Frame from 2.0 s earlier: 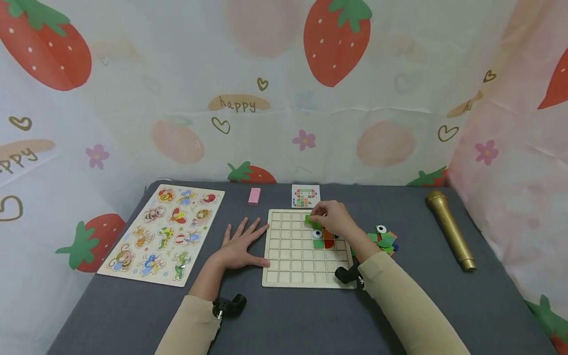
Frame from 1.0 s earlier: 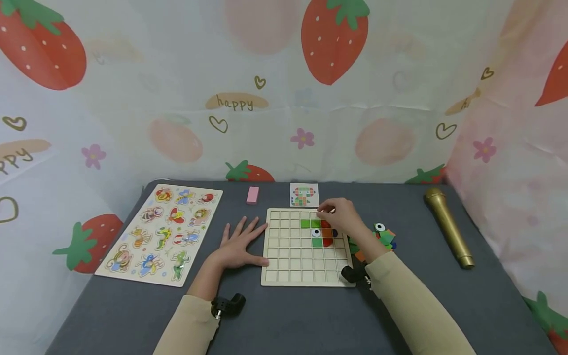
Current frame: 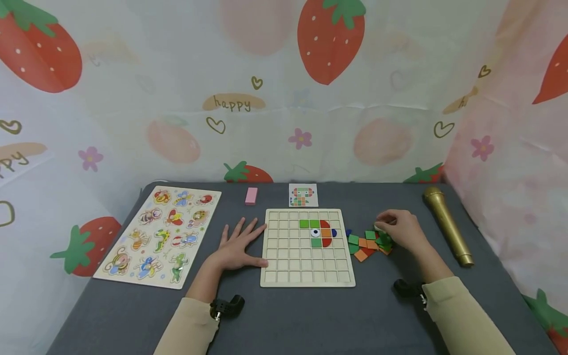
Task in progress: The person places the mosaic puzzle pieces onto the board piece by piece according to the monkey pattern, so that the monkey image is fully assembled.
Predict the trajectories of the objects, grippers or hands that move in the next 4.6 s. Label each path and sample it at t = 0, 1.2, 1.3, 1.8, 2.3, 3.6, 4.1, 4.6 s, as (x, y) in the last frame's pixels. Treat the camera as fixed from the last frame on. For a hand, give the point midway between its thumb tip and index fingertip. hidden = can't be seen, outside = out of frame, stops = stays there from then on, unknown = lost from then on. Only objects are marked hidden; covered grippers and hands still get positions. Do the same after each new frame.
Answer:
green square tile: hidden (373, 226) (371, 225) (356, 223) (340, 217) (301, 216) (293, 220) (292, 224)
right hand: (365, 219) (364, 221) (363, 220) (347, 215) (334, 213) (299, 213) (290, 216) (289, 219)

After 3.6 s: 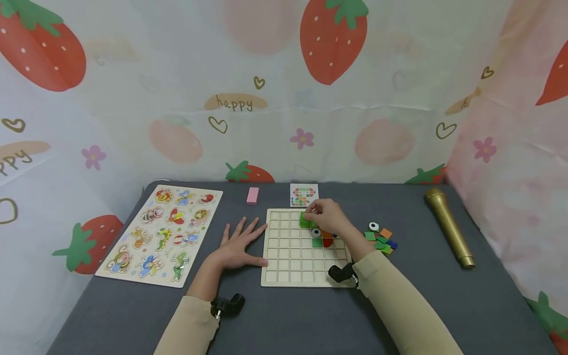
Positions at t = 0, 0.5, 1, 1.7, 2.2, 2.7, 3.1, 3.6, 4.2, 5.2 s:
green square tile: (303, 216) (294, 220) stops
red quarter-circle tile: (369, 252) (369, 252) (369, 252) (369, 252) (369, 252) (369, 252) (368, 247) (363, 241) (342, 218) (315, 214)
right hand: (300, 213) (291, 216) (290, 219) (320, 215) (344, 226) (357, 246) (359, 245) (352, 230) (334, 215) (312, 211)

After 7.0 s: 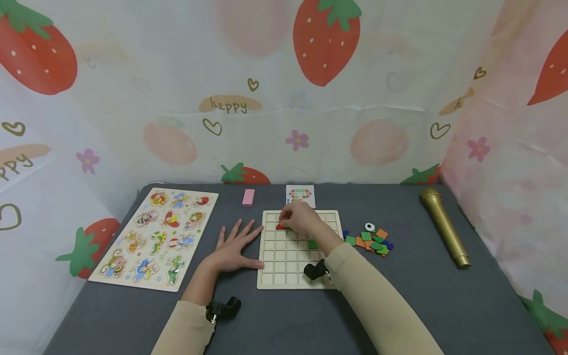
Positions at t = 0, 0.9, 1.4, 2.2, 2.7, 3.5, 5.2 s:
orange square tile: (382, 234) (382, 234) (382, 234) (382, 234) (382, 234) (382, 233) (324, 224)
right hand: (277, 220) (296, 216) (309, 216) (344, 211) (367, 218) (372, 229) (321, 218)

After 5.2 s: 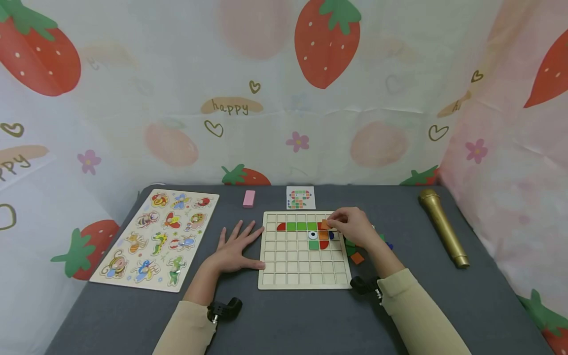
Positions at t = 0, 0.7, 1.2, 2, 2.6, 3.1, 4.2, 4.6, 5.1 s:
orange square tile: (325, 225) (298, 228) (284, 231) (281, 235) stops
blue semicircle tile: (346, 234) (346, 234) (346, 234) (346, 234) hidden hidden (346, 234) (346, 233) (333, 218)
right hand: (321, 219) (296, 224) (282, 226) (279, 228) (299, 223) (318, 223) (337, 230) (339, 228) (325, 218)

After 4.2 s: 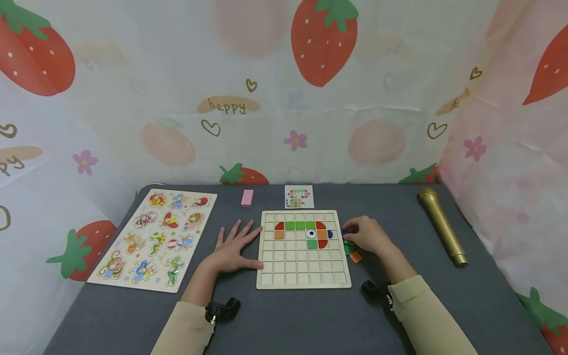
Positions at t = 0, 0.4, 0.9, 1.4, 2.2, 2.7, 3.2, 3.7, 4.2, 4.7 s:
blue semicircle tile: (344, 233) (345, 232) (331, 217) (305, 219) (272, 234) stops
right hand: (336, 229) (337, 227) (324, 217) (299, 219) (268, 226) (269, 228) (280, 225) (298, 221) (322, 217) (345, 218)

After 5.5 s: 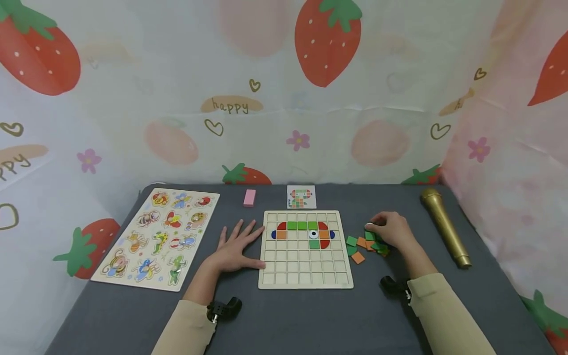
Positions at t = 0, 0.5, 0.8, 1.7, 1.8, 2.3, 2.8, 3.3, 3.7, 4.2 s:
white round eye tile: (368, 227) (361, 220) (348, 223) (300, 231) (296, 232) stops
right hand: (359, 221) (354, 218) (340, 220) (296, 226) (293, 227) (288, 229) (298, 228) (323, 226) (349, 222) (362, 222)

